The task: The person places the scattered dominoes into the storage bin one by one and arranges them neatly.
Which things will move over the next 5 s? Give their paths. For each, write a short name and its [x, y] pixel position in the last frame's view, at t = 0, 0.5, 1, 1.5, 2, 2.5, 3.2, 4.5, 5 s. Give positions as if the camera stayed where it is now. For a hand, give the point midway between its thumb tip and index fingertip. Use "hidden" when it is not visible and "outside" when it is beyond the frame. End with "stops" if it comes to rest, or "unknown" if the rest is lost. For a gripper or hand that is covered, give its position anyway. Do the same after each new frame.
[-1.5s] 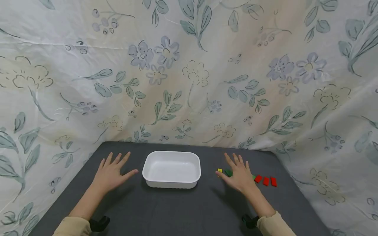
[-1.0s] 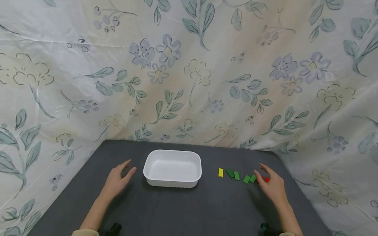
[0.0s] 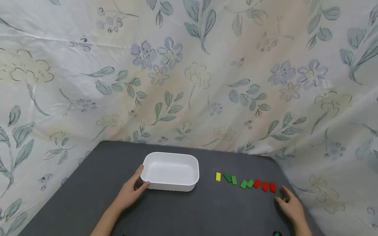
red domino: [273, 187] [273, 187] [273, 187] [271, 186] [271, 187] [273, 182] [257, 170] [196, 161] [178, 163]
right hand: [283, 192] [276, 191] [275, 189] [273, 187] [274, 188] [276, 184] [259, 172] [196, 163] [178, 164]

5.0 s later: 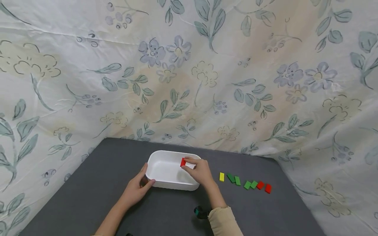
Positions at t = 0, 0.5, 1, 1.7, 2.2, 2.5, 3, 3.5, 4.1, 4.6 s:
red domino: [183, 163] [173, 161] [168, 163] [161, 163] stops
right hand: [183, 164] [174, 162] [169, 165] [161, 165] [160, 164] [161, 164] [176, 159] [216, 169] [261, 181] [275, 189]

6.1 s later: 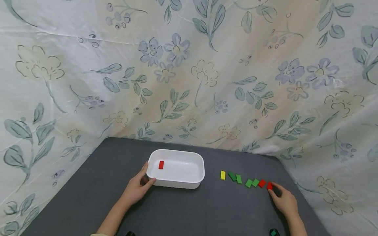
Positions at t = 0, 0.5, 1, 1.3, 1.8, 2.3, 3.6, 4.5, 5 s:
red domino: [270, 186] [270, 186] [274, 181] [273, 179] [260, 173] [233, 162] [187, 156] [168, 157] [167, 163]
right hand: [273, 187] [273, 187] [277, 183] [277, 181] [263, 175] [235, 163] [189, 158] [169, 159] [168, 165]

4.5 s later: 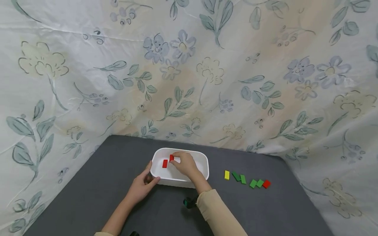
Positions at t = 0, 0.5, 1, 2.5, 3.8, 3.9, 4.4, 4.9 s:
red domino: [172, 158] [171, 164] [170, 163] [168, 166] stops
right hand: [172, 159] [172, 165] [170, 165] [180, 157] [266, 176] [269, 178] [277, 184] [275, 187]

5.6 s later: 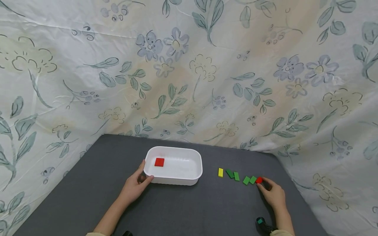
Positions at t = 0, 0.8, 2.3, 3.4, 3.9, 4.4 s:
red domino: [259, 180] [261, 179] [248, 163] [213, 159] [203, 159] [192, 157]
right hand: [262, 183] [264, 182] [250, 165] [215, 161] [205, 160] [194, 159]

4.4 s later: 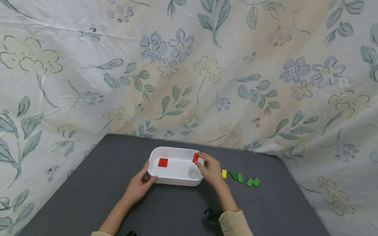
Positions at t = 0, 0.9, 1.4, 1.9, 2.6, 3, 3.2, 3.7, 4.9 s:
red domino: [196, 157] [182, 156] [173, 159] [169, 163] stops
right hand: [197, 159] [183, 158] [174, 161] [170, 165] [169, 166] [169, 164] [168, 165] [168, 164] [205, 164]

